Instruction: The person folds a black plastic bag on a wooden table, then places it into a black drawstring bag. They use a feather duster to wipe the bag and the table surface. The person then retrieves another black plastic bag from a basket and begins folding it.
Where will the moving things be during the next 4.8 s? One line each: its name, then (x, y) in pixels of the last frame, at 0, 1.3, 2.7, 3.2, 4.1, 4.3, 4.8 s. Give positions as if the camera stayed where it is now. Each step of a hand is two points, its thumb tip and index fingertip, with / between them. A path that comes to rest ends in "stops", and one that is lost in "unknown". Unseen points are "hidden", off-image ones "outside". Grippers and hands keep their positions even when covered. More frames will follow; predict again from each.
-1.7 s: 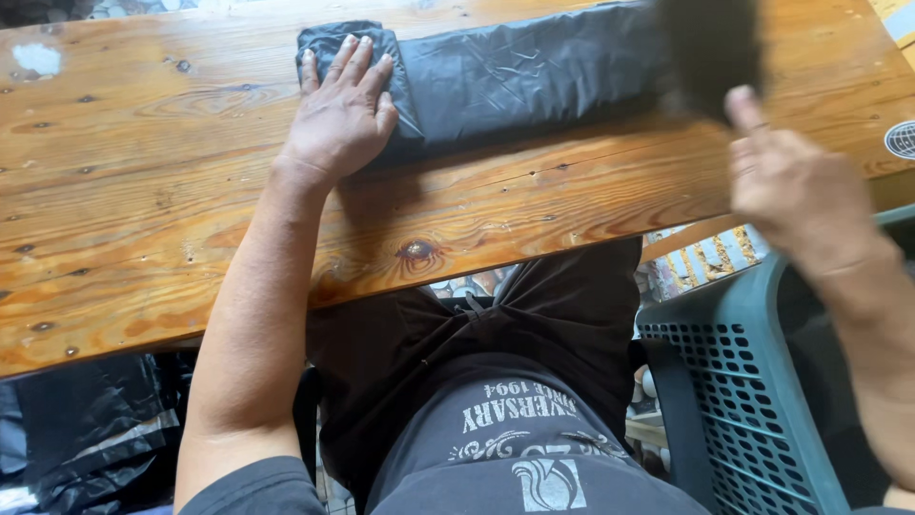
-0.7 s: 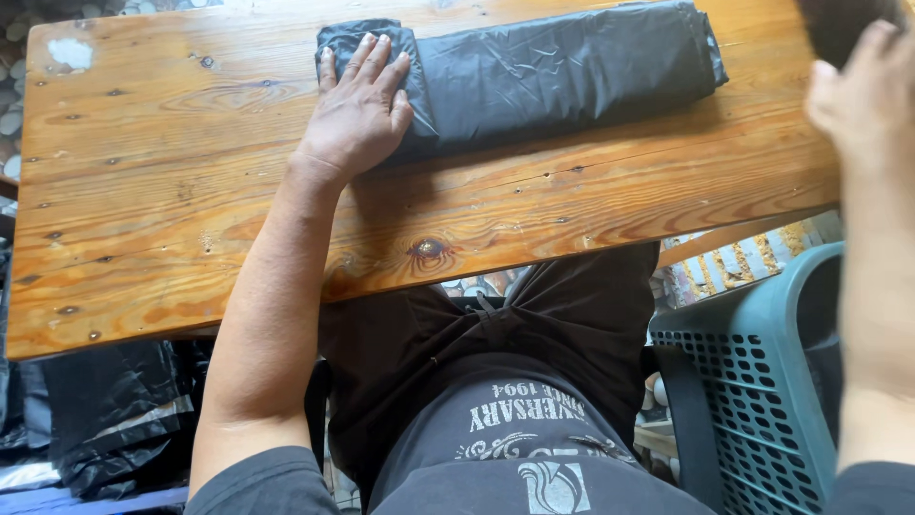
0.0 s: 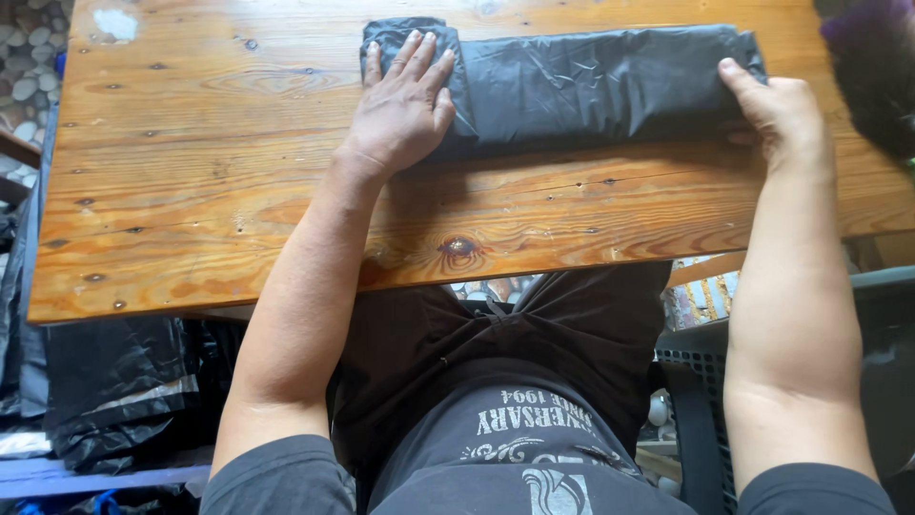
folded black plastic bag: (560, 89) (534, 86) (470, 81) (471, 80) (477, 83) stops
left hand: (446, 98)/(451, 54) (448, 92)/(452, 47) (442, 125)/(421, 30) (443, 125)/(422, 28) (493, 143)/(456, 59) (494, 143)/(456, 61) (479, 159)/(452, 61)
right hand: (720, 59)/(728, 88) (604, 102)/(615, 68) (521, 119)/(480, 66) (513, 122)/(463, 74) (498, 137)/(482, 66) (508, 111)/(487, 64) (566, 8)/(555, 13)

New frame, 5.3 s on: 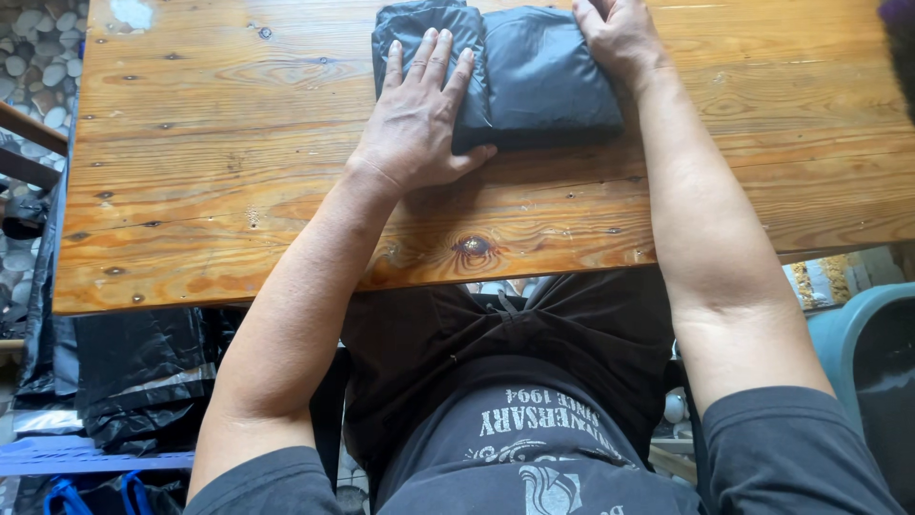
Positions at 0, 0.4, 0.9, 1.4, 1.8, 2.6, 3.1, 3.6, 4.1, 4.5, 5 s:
left hand: (494, 154)/(469, 51) (494, 152)/(469, 50) (489, 128)/(456, 35) (491, 132)/(460, 39) (492, 137)/(465, 43) (486, 132)/(463, 43) (481, 105)/(464, 48) (487, 106)/(467, 51) (445, 99)/(467, 51) (458, 105)/(465, 51) (459, 102)/(464, 52)
right hand: (574, 2)/(565, 9) outside/(560, 8) (484, 54)/(502, 13) (477, 64)/(496, 21) (480, 63)/(495, 19) (479, 115)/(477, 49) (490, 90)/(479, 38) (481, 78)/(467, 37) (469, 102)/(466, 43) (467, 107)/(471, 46) (576, 91)/(615, 85)

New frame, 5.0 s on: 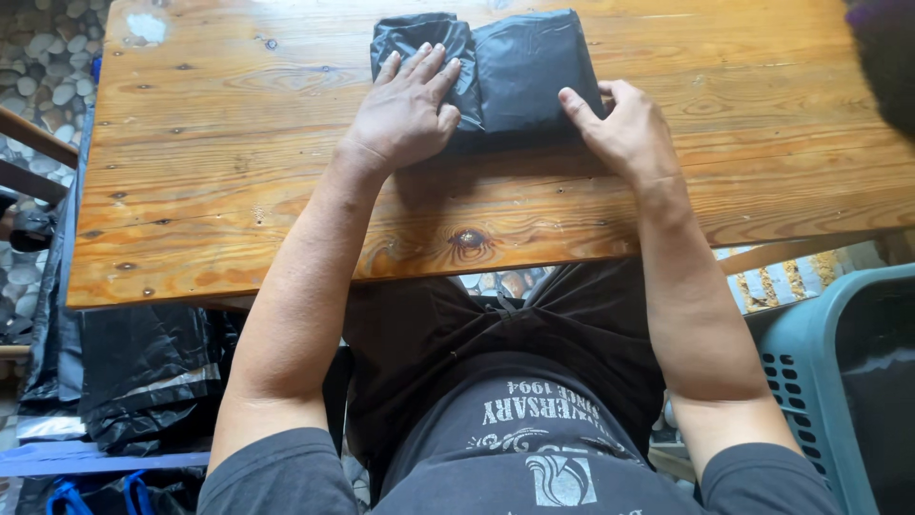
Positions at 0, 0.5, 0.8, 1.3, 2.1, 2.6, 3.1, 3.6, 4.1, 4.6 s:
folded black plastic bag: (486, 80) (493, 74) (461, 69) (434, 78) (451, 75) (441, 74) (441, 67) (455, 72) (459, 63) (467, 60)
left hand: (454, 108)/(458, 62) (456, 109)/(459, 61) (458, 110)/(460, 59) (402, 58)/(404, 37) (430, 49)/(369, 10) (411, 40)/(376, 49) (409, 36)/(399, 75) (414, 37)/(421, 71) (413, 39)/(397, 52) (418, 34)/(411, 19)
right hand: (563, 95)/(600, 90) (541, 71)/(564, 58) (473, 104)/(523, 36) (479, 119)/(444, 63) (487, 58)/(481, 49) (508, 97)/(504, 42) (488, 121)/(493, 43) (496, 117)/(511, 38) (515, 121)/(509, 39) (518, 68)/(522, 45)

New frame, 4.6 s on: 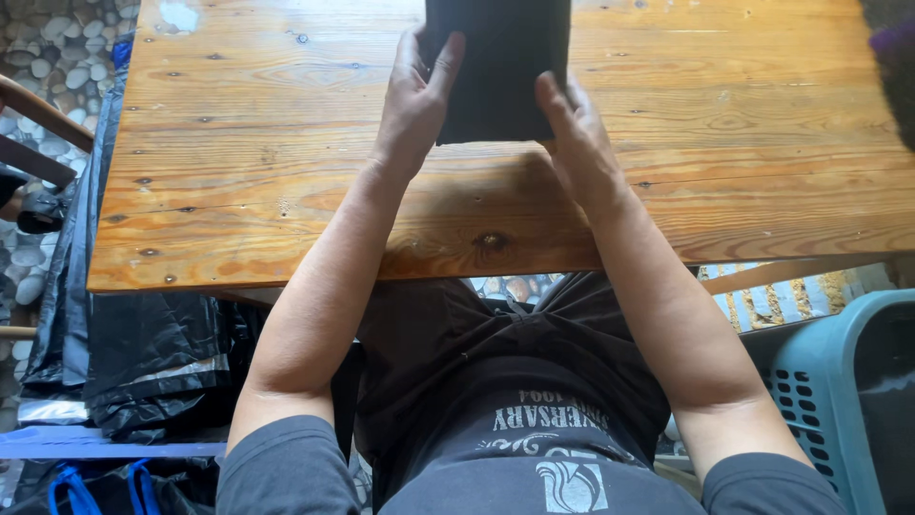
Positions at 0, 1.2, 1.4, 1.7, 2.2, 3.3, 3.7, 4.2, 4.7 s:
folded black plastic bag: (497, 64) (537, 83) (533, 89) (537, 92) (549, 126) (564, 115) (578, 110) (570, 129) (548, 135)
left hand: (452, 36)/(444, 20) (513, 78)/(478, 64) (524, 89)/(480, 60) (531, 97)/(488, 55) (554, 127)/(517, 82) (537, 142)/(489, 58) (524, 172)/(495, 157) (513, 156)/(482, 115) (515, 121)/(499, 129)
right hand: (550, 75)/(551, 52) (580, 56)/(633, 4) (540, 64)/outside (552, 57)/outside (545, 137)/outside (561, 136)/(590, 61) (585, 133)/(606, 62) (563, 141)/(586, 86) (547, 66)/(549, 73)

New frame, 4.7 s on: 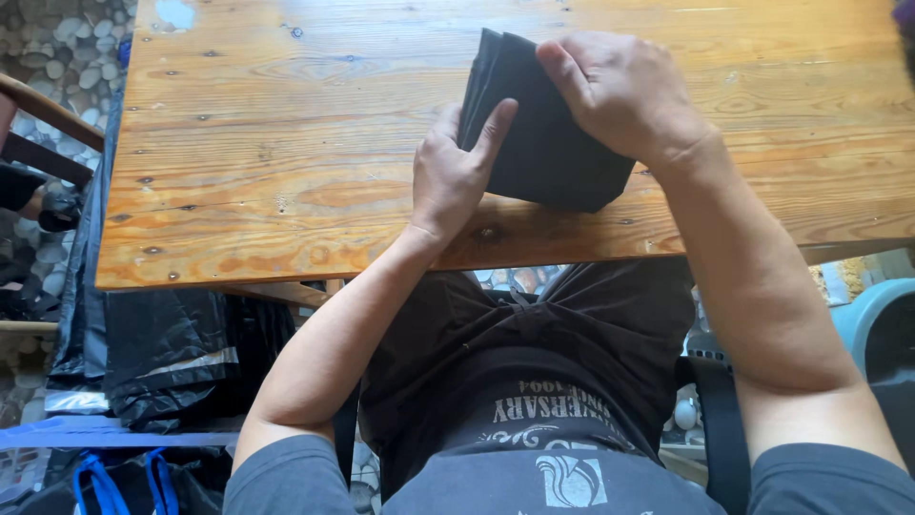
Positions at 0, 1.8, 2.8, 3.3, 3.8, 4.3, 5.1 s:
folded black plastic bag: (546, 123) (510, 61) (497, 61) (514, 67) (499, 89) (492, 96) (504, 92)
left hand: (510, 110)/(496, 119) (459, 0)/(457, 36) (438, 12)/(447, 12) (462, 24)/(452, 5) (472, 31)/(456, 46) (467, 36)/(466, 69) (479, 35)/(477, 61)
right hand: (543, 52)/(548, 59) outside (547, 70)/(578, 27) (563, 53)/(610, 14) (517, 73)/outside (486, 77)/(491, 38) (492, 15)/(499, 37)

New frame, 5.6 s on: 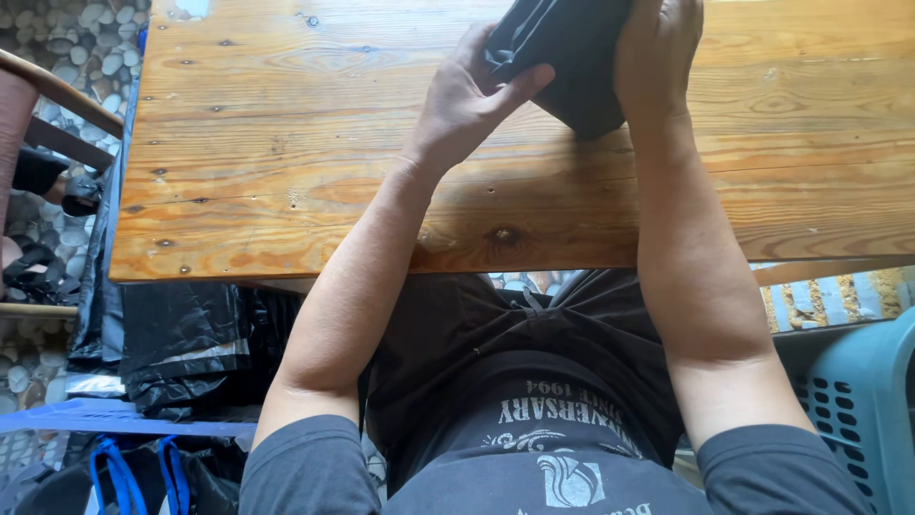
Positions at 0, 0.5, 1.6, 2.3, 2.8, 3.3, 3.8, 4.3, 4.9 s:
folded black plastic bag: (569, 54) (584, 48) (569, 45) (553, 54) (560, 92) (554, 97) (557, 81) (534, 58) (509, 80)
left hand: (547, 70)/(531, 34) (543, 68)/(505, 34) (537, 57)/(502, 7) (574, 110)/(554, 98) (557, 71)/(542, 18) (550, 71)/(537, 27) (544, 51)/(534, 34) (490, 23)/(488, 18) (465, 21)/(455, 53)
right hand: outside outside/(663, 1) outside outside (543, 19)/(551, 54) (545, 23)/(552, 36) outside/(577, 13) outside/(578, 15) (526, 13)/outside

